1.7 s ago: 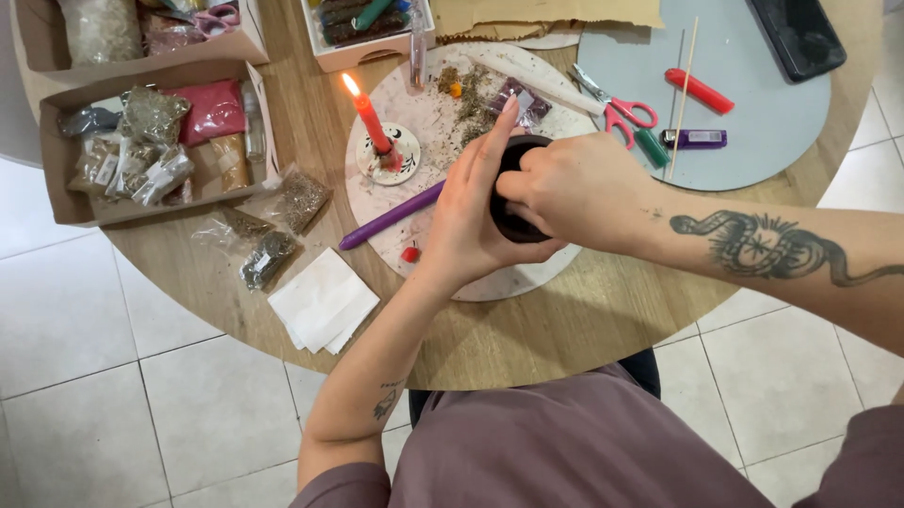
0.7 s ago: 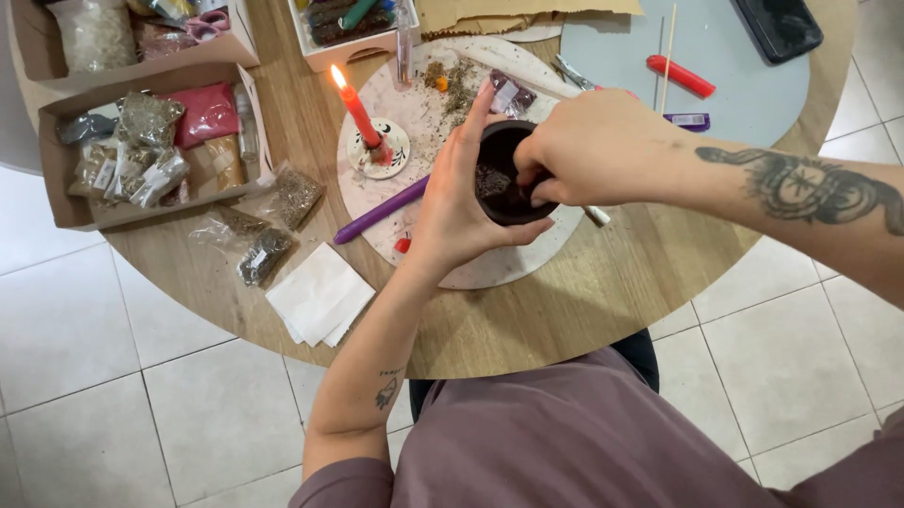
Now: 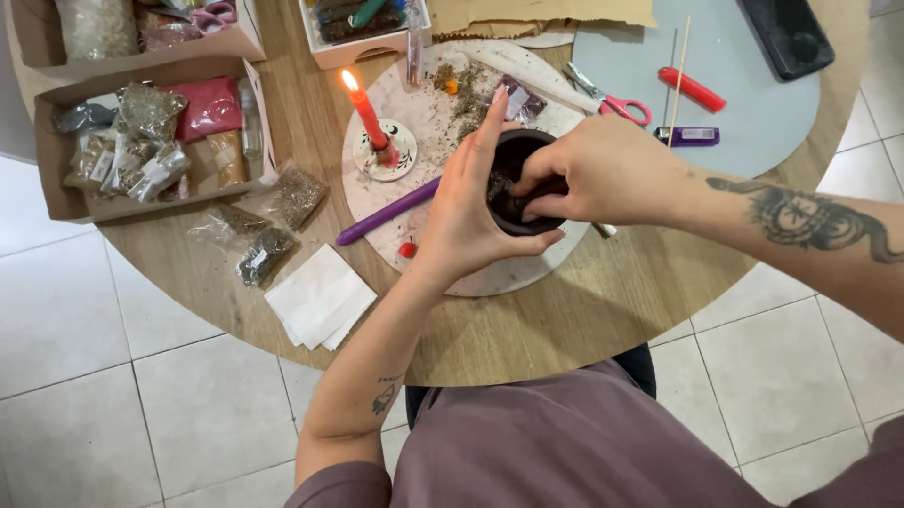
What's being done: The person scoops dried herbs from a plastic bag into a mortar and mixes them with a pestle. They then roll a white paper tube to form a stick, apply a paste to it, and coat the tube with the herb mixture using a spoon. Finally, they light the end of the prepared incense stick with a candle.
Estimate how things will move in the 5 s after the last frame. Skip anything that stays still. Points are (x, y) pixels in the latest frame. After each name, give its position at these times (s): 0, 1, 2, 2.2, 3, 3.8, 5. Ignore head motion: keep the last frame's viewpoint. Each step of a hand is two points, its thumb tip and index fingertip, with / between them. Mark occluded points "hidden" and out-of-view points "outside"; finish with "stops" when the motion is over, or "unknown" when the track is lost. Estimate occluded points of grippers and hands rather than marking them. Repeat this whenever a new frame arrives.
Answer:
dark wooden mortar: (523, 183) (526, 161) (520, 207) (533, 191) (532, 199) (534, 195) (548, 181)
brown wooden pestle: (525, 198) hidden hidden (538, 199) hidden hidden (655, 68)
left hand: (558, 232)/(503, 99) (563, 238)/(508, 99) (560, 244)/(496, 92) (563, 246)/(497, 92) (566, 246)/(497, 97) (570, 245)/(500, 94) (551, 261)/(515, 104)
right hand: (533, 209)/(521, 200) (523, 195)/(514, 202) (509, 178)/(517, 177) (539, 205)/(544, 184) (546, 196)/(555, 176) (537, 200)/(551, 182) (676, 104)/(659, 95)

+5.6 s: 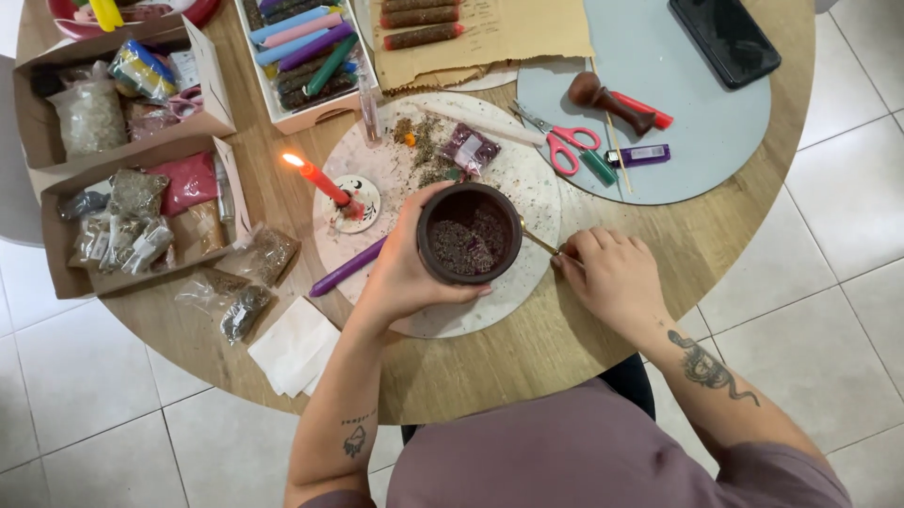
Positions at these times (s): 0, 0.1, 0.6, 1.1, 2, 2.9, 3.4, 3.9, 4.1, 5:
dark wooden mortar: (469, 234) (481, 241) (477, 230) (496, 242) (503, 236) (500, 240) (364, 216) (529, 199) (557, 201) (498, 149)
gold spoon with white handle: (544, 244) (560, 230) (614, 221) (496, 275) (516, 269) (518, 268) (651, 209) (622, 160) (659, 174) (551, 150)
small bag of dark purple petals: (469, 148) (469, 148) (469, 148) (469, 148) (469, 148) (469, 148) (469, 148) (469, 148) (470, 157) (256, 253)
left hand: (486, 292)/(446, 179) (501, 297)/(456, 186) (498, 276)/(446, 188) (517, 280)/(477, 202) (523, 269)/(479, 195) (520, 273)/(478, 199) (411, 263)/(307, 191) (553, 254)/(501, 159) (464, 164)/(469, 134) (211, 289)/(218, 291)
right hand: (562, 261)/(575, 252) (579, 259)/(591, 252) (660, 236)/(653, 228) (524, 283)/(520, 272) (542, 260)/(534, 266) (556, 280)/(547, 275) (689, 230)/(687, 200) (540, 252)/(590, 190) (551, 259)/(618, 201) (476, 203)/(540, 146)

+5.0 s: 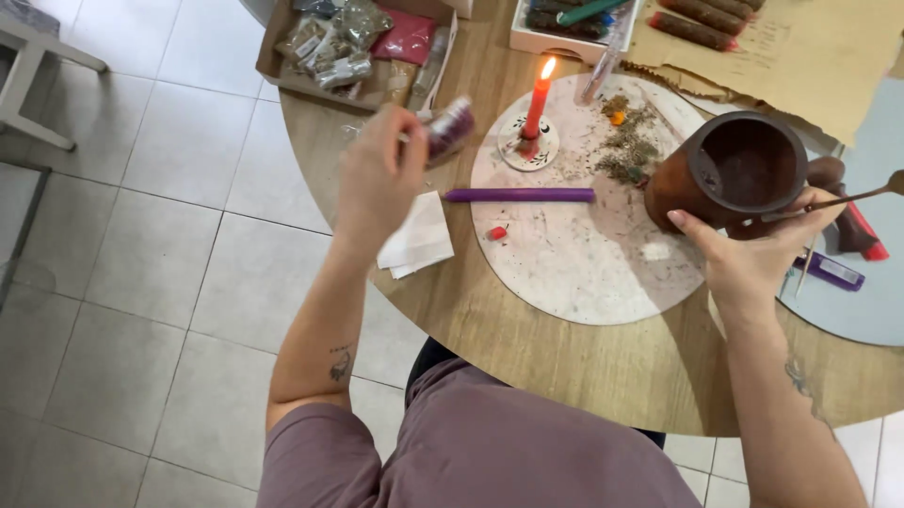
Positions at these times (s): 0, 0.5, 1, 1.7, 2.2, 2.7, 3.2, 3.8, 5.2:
dark wooden mortar: (727, 174) (724, 164) (724, 165) (723, 164) (717, 142) (710, 135) stops
gold spoon with white handle: (840, 200) (835, 197) (708, 240) (689, 233) stops
small bag of dark purple petals: (446, 128) (385, 75) stops
purple taper candle: (520, 195) (520, 195) (536, 195) (608, 288) (618, 277) (601, 275) stops
white oval placemat: (596, 198) (596, 198) (596, 198) (595, 194) (578, 192) (571, 197) stops
left hand: (416, 133)/(416, 138) (378, 38)/(366, 34) (472, 199)/(471, 186) (559, 324)/(608, 238) (581, 329)/(592, 230) (579, 330)/(590, 235) (575, 326)/(586, 235) (603, 230)/(604, 189) (757, 98)/(727, 113)
right hand: (674, 208)/(796, 193) (675, 200)/(798, 172) (736, 252)/(725, 265) (700, 210)/(754, 191) (706, 180)/(750, 168) (624, 178)/(630, 173) (604, 173)/(614, 169) (648, 193)/(639, 190) (886, 148)/(878, 154)

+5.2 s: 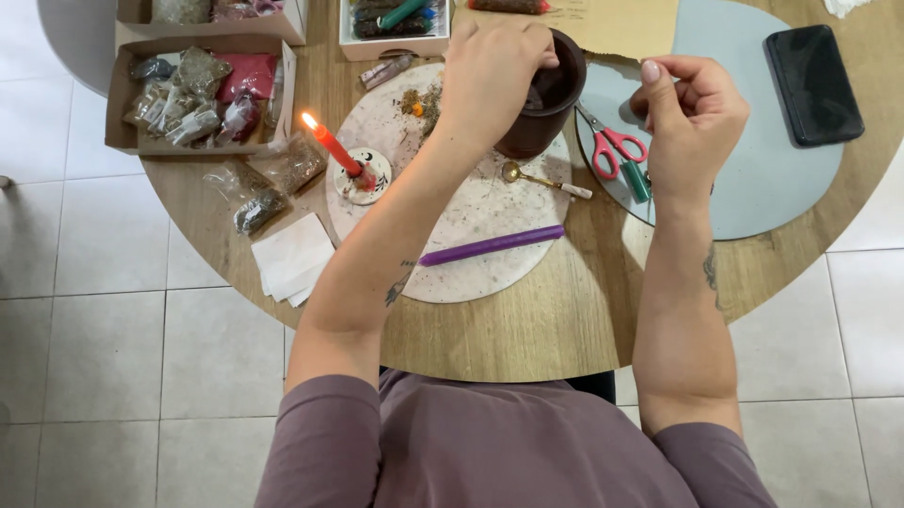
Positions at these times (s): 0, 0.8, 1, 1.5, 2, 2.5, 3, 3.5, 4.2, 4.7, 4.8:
purple taper candle: (492, 246) (492, 246) (492, 246) (492, 246) (492, 246) (492, 246) (488, 243) (508, 217) (516, 216) stops
white taper candle: (461, 67) (461, 67) (461, 67) (461, 67) (461, 67) (461, 67) (461, 67) (461, 67) (465, 73) (668, 97) (537, 136)
small clear glass vial: (386, 69) (386, 69) (386, 69) (386, 69) (386, 69) (386, 69) (383, 68) (307, 50) (371, 263) (375, 272) (387, 269)
lit red candle in ceramic holder: (350, 164) (350, 164) (350, 164) (350, 164) (360, 157) (376, 129) stops
left hand: (551, 48)/(535, 68) (510, 36)/(532, 29) (551, 54)/(533, 52) (389, 209)/(366, 231) (376, 175)/(353, 166) (383, 143)/(362, 132) (343, 85)/(350, 83) (296, 63)/(278, 53) (352, 283)/(341, 269) (358, 290)/(369, 262) (368, 291)/(386, 263)
right hand: (649, 62)/(650, 69) (627, 72)/(607, 112) (631, 71)/(613, 112) (621, 72)/(624, 79) (599, 86)/(603, 92) (602, 87)/(605, 91) (521, 238)/(528, 213) (543, 226)/(549, 216) (588, 100)/(582, 101) (688, 115)/(721, 126) (606, 206)/(615, 183)

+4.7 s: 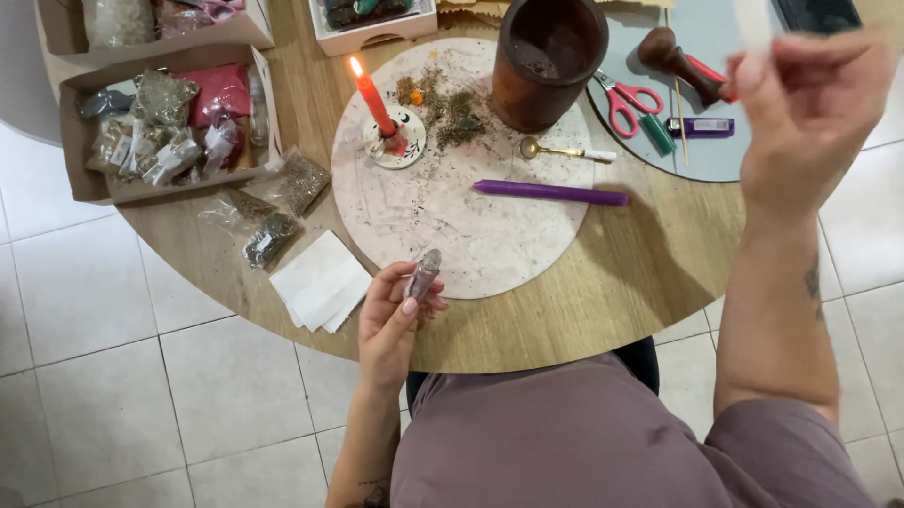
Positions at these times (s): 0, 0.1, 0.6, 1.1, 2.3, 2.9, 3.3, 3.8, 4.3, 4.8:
white taper candle: (754, 35) (595, 104) (568, 216) stops
small clear glass vial: (421, 278) (431, 273) (501, 253) (564, 164) (715, 52) (596, 103) (592, 106) (590, 109) (590, 101) (592, 89)
left hand: (412, 302)/(414, 269) (421, 300)/(430, 267) (492, 285)/(507, 261) (509, 167)/(531, 122) (348, 127)/(386, 172) (368, 127)/(402, 167) (374, 126)/(405, 174) (521, 234)/(514, 235) (529, 288)/(553, 242) (573, 264)/(559, 240)
right hand: (752, 52)/(792, 57) (661, 164)/(670, 138) (529, 282)/(522, 246) (548, 178)/(563, 147) (725, 42)/(736, 50) (585, 123)/(628, 81) (578, 129)/(618, 86) (577, 132)/(613, 87) (580, 124)/(596, 100) (579, 115)/(605, 101)

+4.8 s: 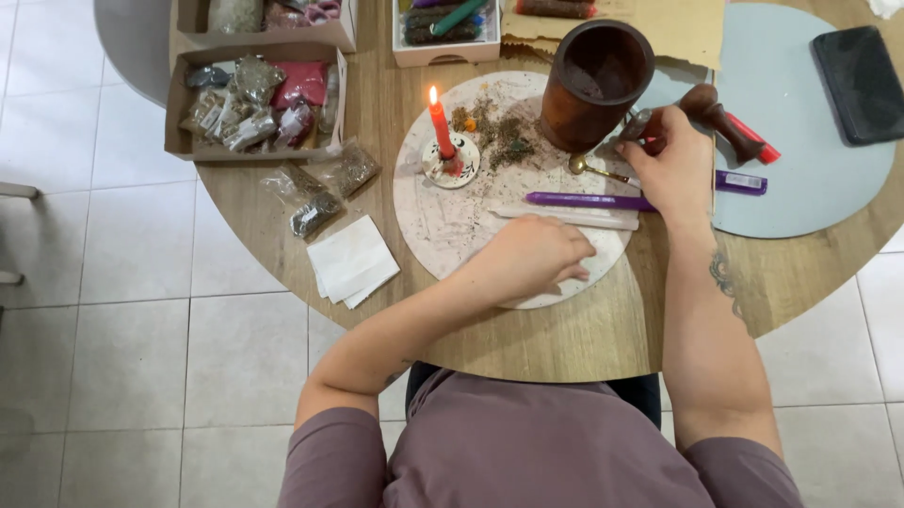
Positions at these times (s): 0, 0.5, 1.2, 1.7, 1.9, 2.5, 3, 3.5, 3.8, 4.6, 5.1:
purple taper candle: (593, 202) (593, 202) (595, 199) (592, 197) (591, 196) (623, 178) (623, 178) (623, 178) (623, 178) (623, 178) hidden
small clear glass vial: (636, 127) (634, 127) (635, 127) (635, 126) (634, 127) (620, 165) (628, 156) (636, 155) (635, 156) (635, 164) (610, 173)
left hand: (590, 280)/(581, 257) (557, 193)/(530, 209) (540, 224)/(542, 208) (528, 226)/(532, 206) (527, 225)/(531, 207) (544, 168)/(581, 144) (510, 148)/(587, 144) (507, 146)/(588, 144) (509, 146)/(587, 143) (513, 149)/(590, 149) (515, 153)/(593, 161)
right hand: (619, 146)/(645, 136) (622, 146)/(644, 134) (623, 145)/(646, 135) (622, 145)/(646, 136) (622, 145)/(646, 138) (597, 171)/(618, 144) (613, 159)/(623, 142) (621, 154)/(631, 142) (616, 155)/(628, 142) (619, 160)/(625, 151) (589, 174)/(601, 160)

